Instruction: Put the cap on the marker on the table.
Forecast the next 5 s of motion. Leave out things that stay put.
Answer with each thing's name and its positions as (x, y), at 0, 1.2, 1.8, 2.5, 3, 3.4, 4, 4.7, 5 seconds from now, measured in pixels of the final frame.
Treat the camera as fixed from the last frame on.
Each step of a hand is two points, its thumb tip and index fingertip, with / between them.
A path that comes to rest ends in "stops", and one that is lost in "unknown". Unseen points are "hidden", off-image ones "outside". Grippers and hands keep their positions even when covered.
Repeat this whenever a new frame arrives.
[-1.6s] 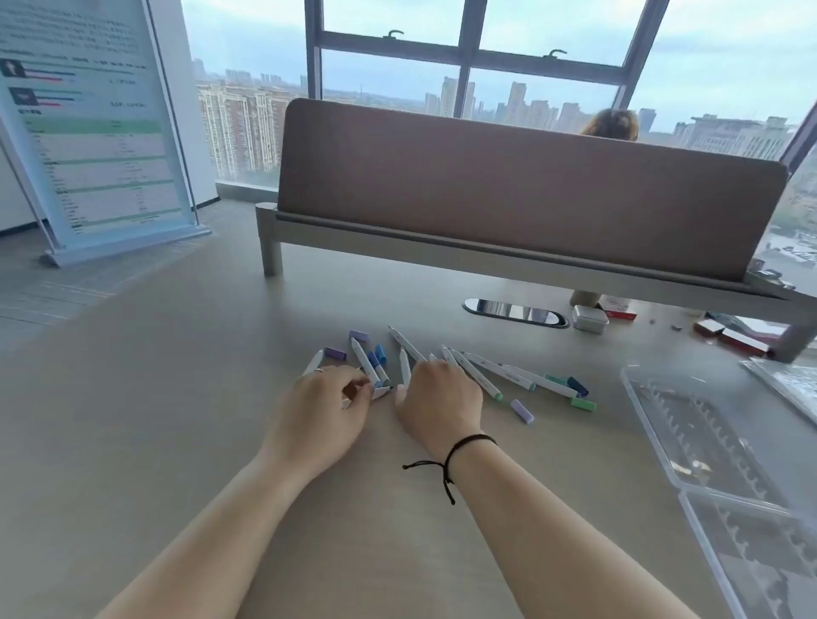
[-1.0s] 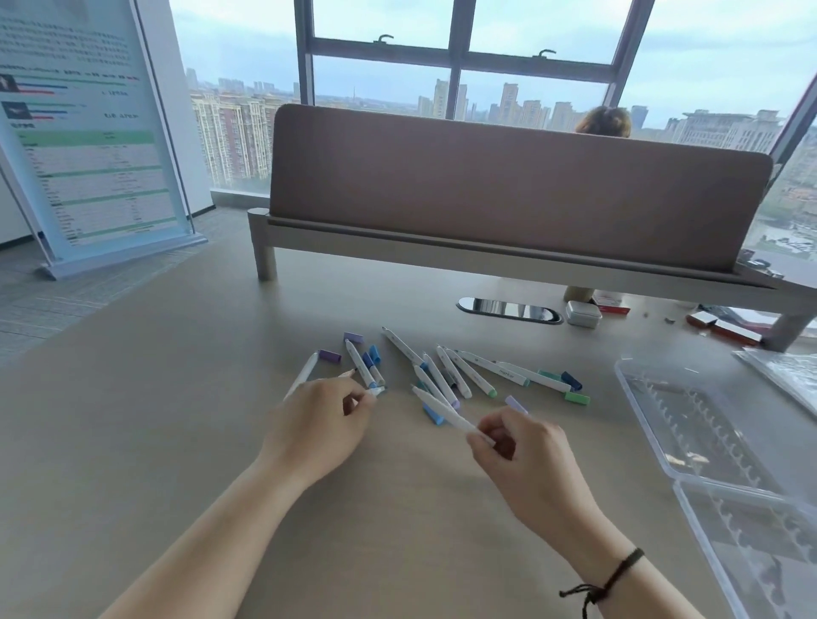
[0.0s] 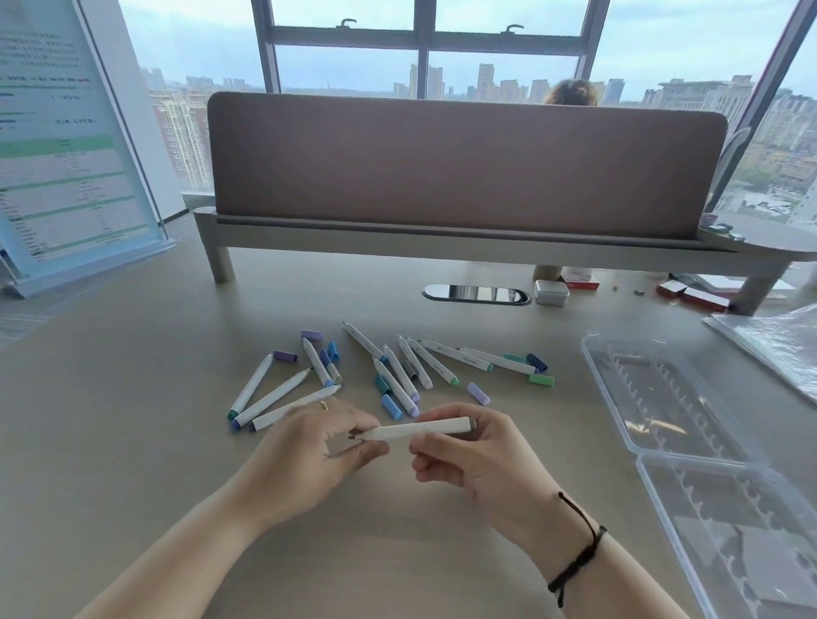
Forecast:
white marker with gray end: (415, 430) (426, 401) (419, 436) (432, 431) (423, 429) (397, 413) (283, 426) (164, 440) (164, 440)
gray marker cap: (356, 435) hidden (349, 419) (360, 429) (344, 424) (320, 410) (215, 387) (215, 394) (216, 396)
white marker with navy end: (295, 407) (295, 407) (295, 407) (295, 407) (295, 407) (295, 407) (295, 407) (295, 407) (310, 398)
left hand: (389, 445)/(385, 439) (366, 433)/(361, 419) (359, 436)/(362, 413) (373, 443)/(375, 425) (384, 433)/(391, 423) (369, 416)/(357, 402) (232, 389)/(206, 415) (299, 401)/(295, 399) (308, 406)/(312, 385)
right hand: (408, 444)/(412, 430) (440, 415)/(437, 402) (419, 438)/(416, 445) (415, 449)/(423, 436) (402, 460)/(405, 418) (428, 442)/(427, 417) (422, 453)/(420, 446) (410, 458)/(412, 461) (407, 458)/(410, 463)

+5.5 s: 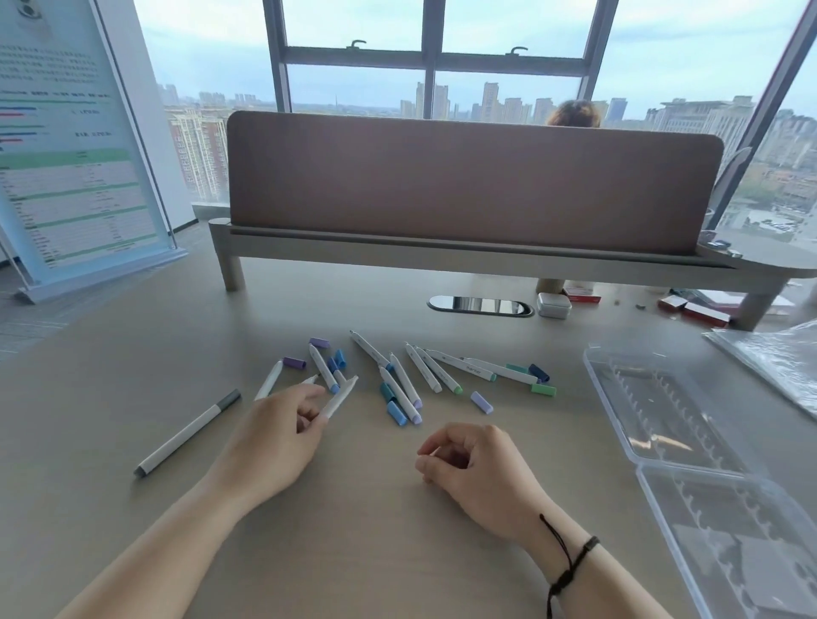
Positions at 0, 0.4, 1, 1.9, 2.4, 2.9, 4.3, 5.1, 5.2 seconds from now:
white marker with navy end: (337, 401) (379, 420) (360, 416) (368, 448) (378, 473) (374, 480) (314, 403) (217, 397) (219, 396)
navy marker cap: (539, 374) (539, 374) (504, 391) (433, 425) (440, 412) (423, 418) (343, 377) (243, 382) (245, 383)
left hand: (322, 412)/(327, 387) (367, 427)/(376, 412) (360, 416)/(369, 411) (374, 435)/(388, 444) (383, 460)/(399, 472) (392, 459)/(402, 477) (317, 403)/(311, 419) (218, 394)/(213, 382) (222, 390)/(217, 381)
right hand: (418, 459)/(421, 462) (420, 457)/(422, 458) (542, 376)/(550, 379) (432, 421)/(433, 409) (444, 405)/(446, 401) (427, 423)/(428, 415) (449, 409)/(447, 416) (443, 413)/(439, 421) (444, 412)/(440, 422)

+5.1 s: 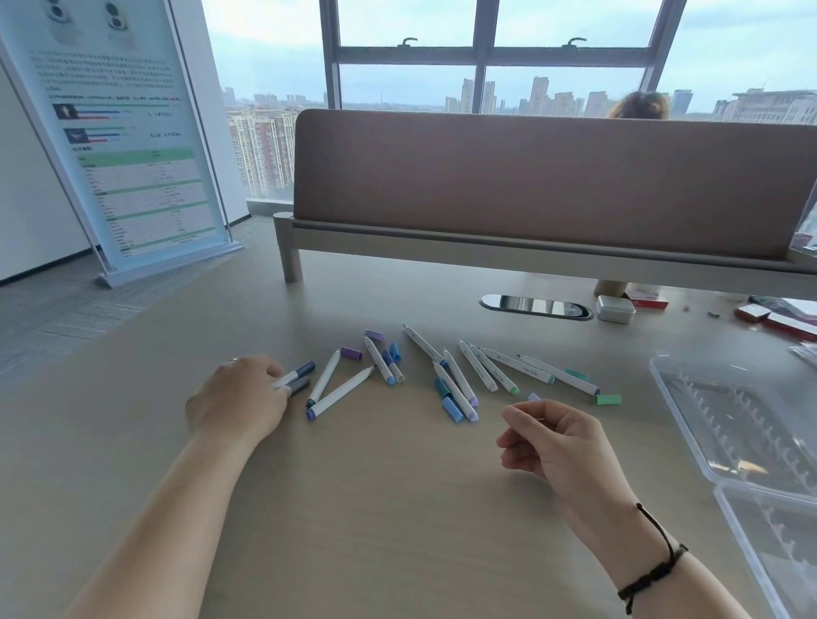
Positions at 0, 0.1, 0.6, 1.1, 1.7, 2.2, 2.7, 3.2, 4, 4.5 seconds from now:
white marker with navy end: (283, 380) (285, 380) (258, 398) stops
white marker with blue end: (340, 393) (340, 393) (360, 372) (334, 394) (312, 371) (317, 378) (421, 453) (449, 489) (431, 483) (425, 479)
blue marker cap: (387, 357) (387, 357) (387, 357) (387, 357) hidden hidden (504, 430) (491, 419) (465, 422) (468, 423)
left hand: (284, 378)/(279, 366) (287, 375)/(282, 365) (353, 386)/(349, 382) (350, 383)/(345, 372) (351, 380)/(361, 376) (357, 382)/(364, 379) (432, 437)/(443, 445) (449, 472)/(456, 484) (448, 458)/(450, 475) (446, 452)/(452, 468)
right hand: (505, 412)/(500, 420) (506, 411)/(501, 421) (500, 415)/(497, 423) (490, 423)/(489, 438) (393, 349)/(389, 354) (399, 342)/(401, 352) (506, 417)/(503, 421) (501, 407)/(501, 410) (481, 443)/(475, 419) (483, 440)/(478, 422)

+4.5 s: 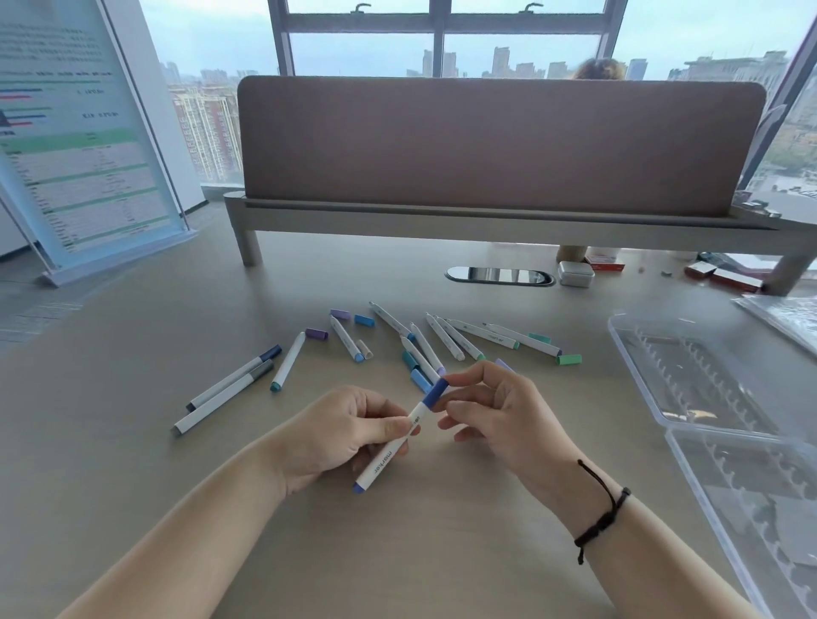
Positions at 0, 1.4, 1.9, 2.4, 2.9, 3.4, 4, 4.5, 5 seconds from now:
white marker with blue end: (391, 448) hidden (238, 397) stops
blue marker cap: (435, 392) hidden (279, 357) stops
white marker with teal end: (288, 361) (300, 347) (352, 376) (361, 368) (364, 372) (362, 373) (394, 415) (406, 440) (400, 450)
teal marker cap: (410, 361) (410, 361) (410, 361) (410, 361) (410, 361) (429, 373) (459, 392) (460, 378) (443, 397)
left hand: (413, 421)/(421, 436) (291, 365)/(294, 363) (358, 395)/(360, 386) (370, 368)/(378, 374) (373, 367)/(375, 365) (372, 370)/(376, 370) (417, 411)/(406, 418) (430, 437)/(415, 443) (431, 435)/(423, 448)
right hand: (450, 406)/(444, 389) (463, 391)/(461, 395) (453, 398)/(453, 404) (450, 405)/(450, 408) (418, 364)/(421, 373) (421, 355)/(421, 357) (465, 395)/(455, 385) (468, 377)/(461, 368) (453, 395)/(443, 383)

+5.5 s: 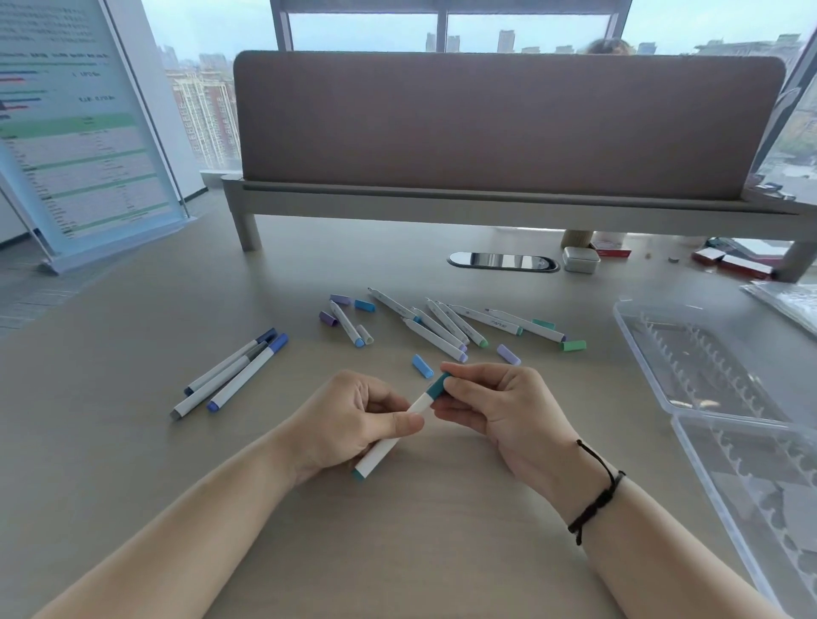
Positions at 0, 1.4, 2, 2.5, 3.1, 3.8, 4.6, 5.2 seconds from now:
white marker with teal end: (393, 437) hidden hidden hidden (271, 382) stops
teal marker cap: (439, 385) hidden hidden hidden (306, 345) stops
white marker with light blue end: (346, 323) (346, 323) (354, 340) (388, 350) (375, 351) (396, 374) (403, 421) (386, 428)
light blue marker cap: (423, 366) (423, 366) (423, 366) (423, 366) (417, 367) (476, 375) (463, 380) (448, 394)
left hand: (428, 421)/(424, 428) (325, 346)/(325, 351) (353, 317)/(348, 314) (391, 349)/(394, 359) (375, 351)/(386, 355) (397, 369)/(409, 376) (419, 414)/(427, 429) (422, 410)/(415, 436)
right hand: (447, 384)/(438, 371) (458, 380)/(452, 383) (461, 376)/(455, 381) (457, 381)/(451, 382) (411, 365)/(422, 361) (470, 388)/(463, 372) (465, 377)/(453, 377) (443, 390)/(433, 395)

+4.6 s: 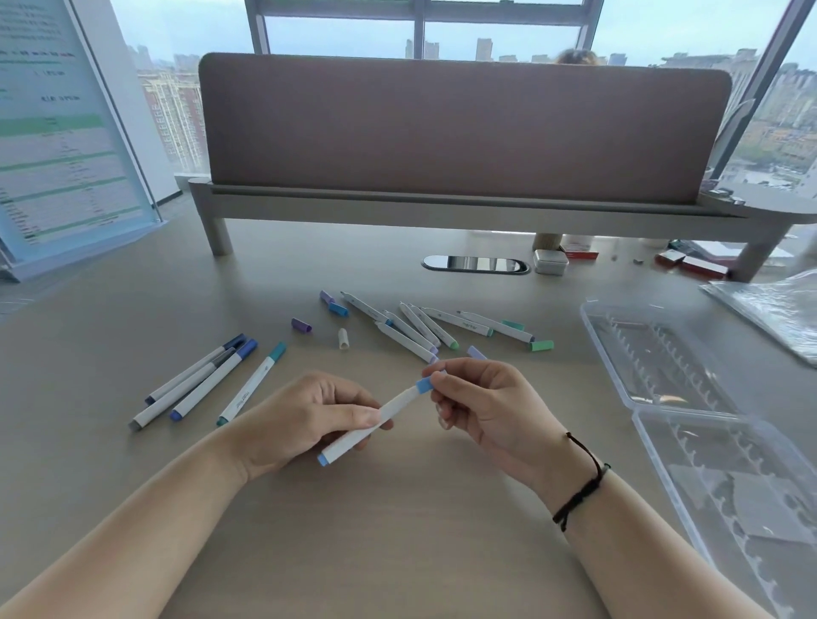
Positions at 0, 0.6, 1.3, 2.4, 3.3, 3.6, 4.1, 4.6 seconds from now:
white marker with light blue end: (369, 425) (347, 432) (320, 381) (222, 390) stops
light blue marker cap: (429, 382) (414, 396) (340, 362) (280, 348) stops
lavender marker cap: (477, 354) (477, 354) (477, 354) (477, 354) (384, 363) (354, 366) (337, 354) (337, 352)
white marker with lavender end: (406, 342) (406, 342) (406, 342) (406, 342) (406, 342) (406, 343) (415, 375) (412, 385)
left hand: (385, 417)/(393, 432) (387, 413)/(381, 439) (329, 386)/(313, 400) (361, 386)/(356, 384) (371, 372)/(373, 388) (340, 350)/(349, 361) (343, 361)/(333, 341) (336, 345)/(344, 341)
right hand: (432, 379)/(420, 380) (409, 392)/(400, 398) (446, 366)/(442, 374) (419, 394)/(423, 396) (365, 386)/(375, 403) (403, 357)/(417, 345) (437, 384)/(445, 388) (437, 377)/(438, 383)

